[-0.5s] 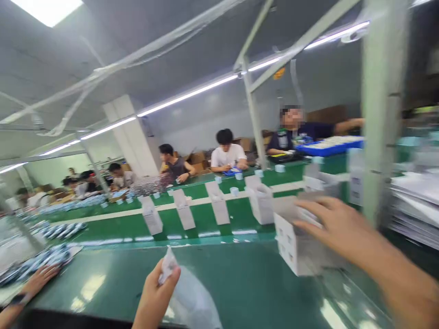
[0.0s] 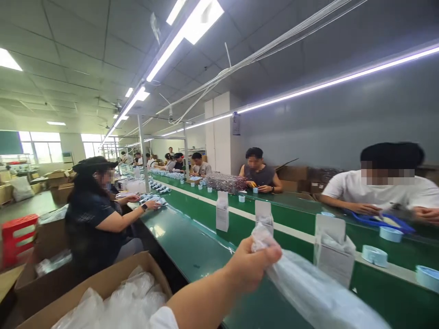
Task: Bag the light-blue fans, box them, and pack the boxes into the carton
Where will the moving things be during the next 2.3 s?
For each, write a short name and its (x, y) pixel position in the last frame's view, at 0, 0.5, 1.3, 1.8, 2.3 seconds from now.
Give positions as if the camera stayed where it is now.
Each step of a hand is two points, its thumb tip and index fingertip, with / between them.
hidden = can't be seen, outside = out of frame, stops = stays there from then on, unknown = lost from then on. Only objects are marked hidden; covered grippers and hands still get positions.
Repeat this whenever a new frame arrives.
light-blue handheld fan: (322, 294) (298, 278) (290, 270) (317, 298) (332, 304)
translucent bubble bag: (312, 288) (293, 273) (288, 267) (326, 293) (334, 297)
white product box: outside (308, 313) (306, 312) (316, 328) (325, 321)
left hand: (280, 251)/(277, 253) (267, 243)/(262, 246) (270, 235)/(266, 238) (327, 287)/(333, 281) outside/(332, 313)

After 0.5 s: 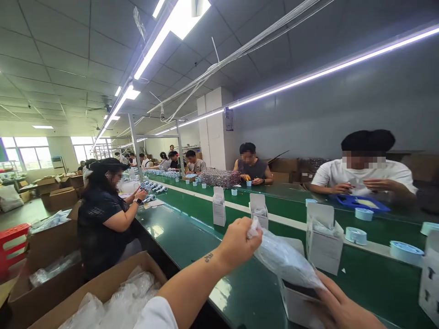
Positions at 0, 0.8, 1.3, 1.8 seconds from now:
light-blue handheld fan: (289, 263) (282, 256) (307, 279) (321, 284)
translucent bubble bag: (285, 259) (280, 253) (315, 274) (322, 278)
white product box: (300, 294) (298, 294) (308, 308) (315, 300)
left hand: (259, 233)/(254, 236) (262, 225)/(259, 227) (315, 269)/(320, 262) (344, 325)/(321, 292)
right hand: (313, 297)/(300, 282) (299, 281)/(292, 259) (307, 286)/(302, 267) (320, 292)/(325, 275)

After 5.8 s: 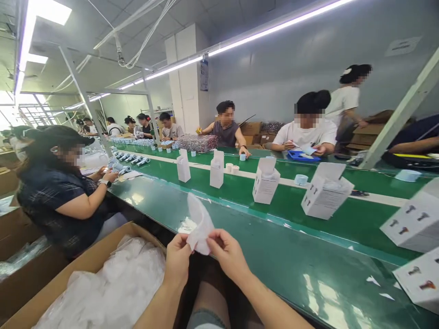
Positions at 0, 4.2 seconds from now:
translucent bubble bag: (199, 224) (253, 240)
left hand: (198, 240)/(194, 243) (241, 255)/(252, 255)
right hand: (205, 238)/(208, 241) (275, 249)/(270, 249)

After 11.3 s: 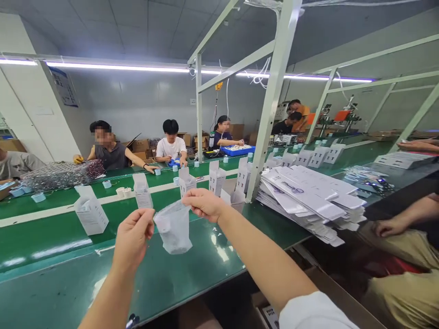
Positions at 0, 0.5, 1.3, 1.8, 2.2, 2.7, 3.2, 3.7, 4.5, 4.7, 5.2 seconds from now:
light-blue handheld fan: (175, 230) (182, 243) (193, 200) (194, 230) hidden hidden hidden hidden hidden hidden hidden
translucent bubble bag: (174, 228) (178, 235) (189, 195) (196, 219) (192, 228) (185, 236) hidden hidden hidden hidden hidden
white product box: (232, 200) (232, 200) (193, 238) (190, 246) (185, 249) (182, 243) (116, 265) (58, 223) (82, 212) stops
white product box: (91, 213) (91, 213) (91, 213) (91, 213) (91, 213) (91, 213) (91, 213) (115, 209) (123, 210) stops
left hand: (155, 211)/(155, 213) (178, 222)/(172, 218) (180, 193)/(176, 189) (201, 225)/(200, 214) (185, 230)/(186, 221) (183, 257)/(181, 242) (99, 263)/(103, 264) (54, 219)/(52, 224) outside outside unknown
right hand: (182, 203)/(186, 204) (241, 199)/(242, 180) (200, 239)/(196, 209) (195, 246)/(191, 220) (193, 247)/(191, 226) (187, 252)/(184, 225) (126, 254)/(126, 227) (114, 224)/(119, 206) (111, 231)/(116, 227) (76, 267)/(82, 271) outside

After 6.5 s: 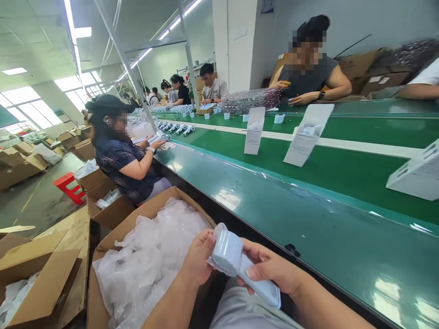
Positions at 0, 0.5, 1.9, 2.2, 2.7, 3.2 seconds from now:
light-blue handheld fan: (241, 265) (277, 273) (297, 272) (298, 276) (315, 289) (306, 271)
translucent bubble bag: (211, 251) (239, 220) (253, 215) (252, 223) (255, 224) (272, 214)
left hand: (211, 234)/(217, 241) (251, 234)/(248, 234) (249, 241)/(260, 239) (253, 246)/(267, 243) (281, 273)/(305, 281) (273, 252)/(267, 237)
right hand: (250, 276)/(225, 244) (293, 287)/(248, 224) (292, 252)/(276, 235) (294, 252)/(280, 237) (304, 267)/(288, 246) (297, 252)/(285, 250)

